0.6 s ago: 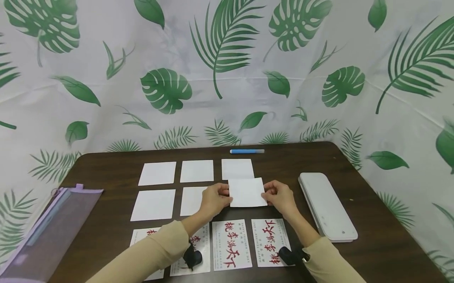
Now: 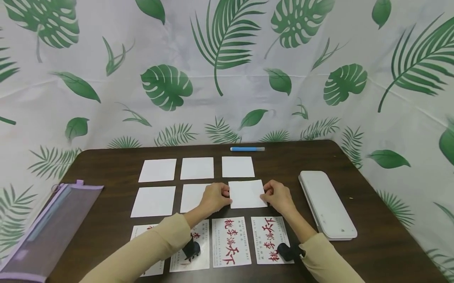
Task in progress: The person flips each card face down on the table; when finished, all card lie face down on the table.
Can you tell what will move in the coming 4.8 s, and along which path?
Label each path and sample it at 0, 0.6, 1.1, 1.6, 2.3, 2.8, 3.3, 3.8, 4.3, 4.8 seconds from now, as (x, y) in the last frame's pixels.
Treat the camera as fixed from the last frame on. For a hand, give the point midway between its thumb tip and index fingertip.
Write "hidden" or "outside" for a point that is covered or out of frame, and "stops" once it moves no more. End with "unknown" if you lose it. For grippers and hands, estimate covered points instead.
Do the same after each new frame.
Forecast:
white card with red calligraphy: (148, 250) (148, 250) (148, 250) (146, 248) (147, 241) (149, 230) (157, 215) (151, 207) (145, 221) (134, 242)
left hand: (232, 195) (201, 195) (146, 223) (138, 233) (137, 222) (138, 212) (146, 203) (138, 200) (133, 219) (123, 237)
right hand: (264, 192) (235, 189) (174, 222) (166, 228) (168, 219) (168, 209) (150, 224) (171, 203) (167, 216) (160, 235)

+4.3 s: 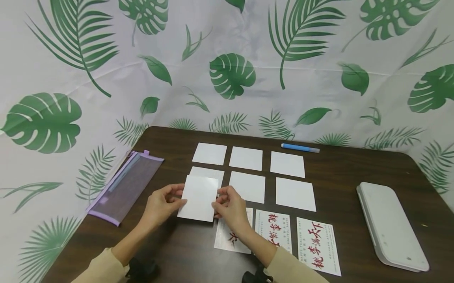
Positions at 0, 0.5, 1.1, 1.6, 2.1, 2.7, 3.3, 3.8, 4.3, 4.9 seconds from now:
white card with red calligraphy: (199, 198) (188, 214) (188, 218) stops
white card with red calligraphy: (233, 230) (233, 230) (233, 230) (233, 230) (241, 229) (240, 229) (240, 226) (238, 222) (237, 208) (237, 198)
left hand: (188, 194) (178, 208) (178, 212) (209, 205) (231, 214) (232, 215) (230, 209) (230, 202) (228, 189) (227, 185)
right hand: (217, 199) (209, 214) (207, 217) (245, 203) (255, 214) (258, 212) (257, 208) (256, 204) (234, 207) (251, 200)

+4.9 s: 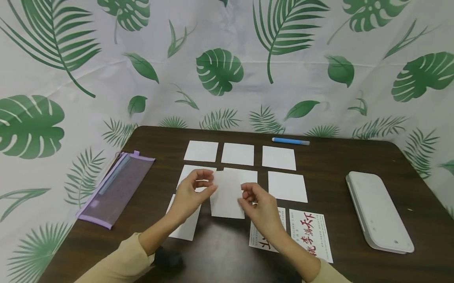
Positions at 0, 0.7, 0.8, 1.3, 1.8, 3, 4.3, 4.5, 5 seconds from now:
white card with red calligraphy: (228, 194) (225, 213) (224, 216) (223, 221) stops
white card with red calligraphy: (268, 229) (268, 229) (268, 229) (268, 229) (268, 229) (270, 226) (270, 219) (270, 219) (273, 208)
left hand: (218, 182) (214, 207) (213, 209) (213, 214) (217, 211) (259, 212) (261, 199) (261, 198) (263, 191)
right hand: (242, 196) (244, 213) (244, 215) (244, 219) (248, 214) (286, 211) (289, 201) (290, 200) (265, 213)

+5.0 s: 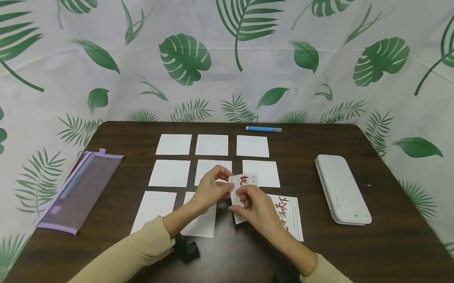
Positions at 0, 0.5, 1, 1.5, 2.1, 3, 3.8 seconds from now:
white card with red calligraphy: (245, 197) (243, 190) (242, 185) (243, 209) (243, 215) stops
left hand: (235, 181) (239, 176) (228, 184) (228, 205) (229, 209) (269, 201) (275, 204)
right hand: (237, 202) (251, 193) (261, 186) (260, 208) (261, 213) (299, 201) (303, 201)

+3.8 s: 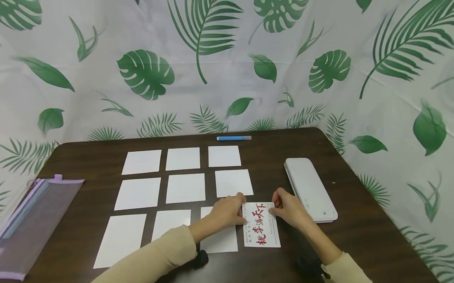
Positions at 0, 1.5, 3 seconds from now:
white card with red calligraphy: (260, 225) (246, 188) (260, 215)
left hand: (247, 211) (241, 184) (246, 213)
right hand: (274, 205) (247, 203) (274, 210)

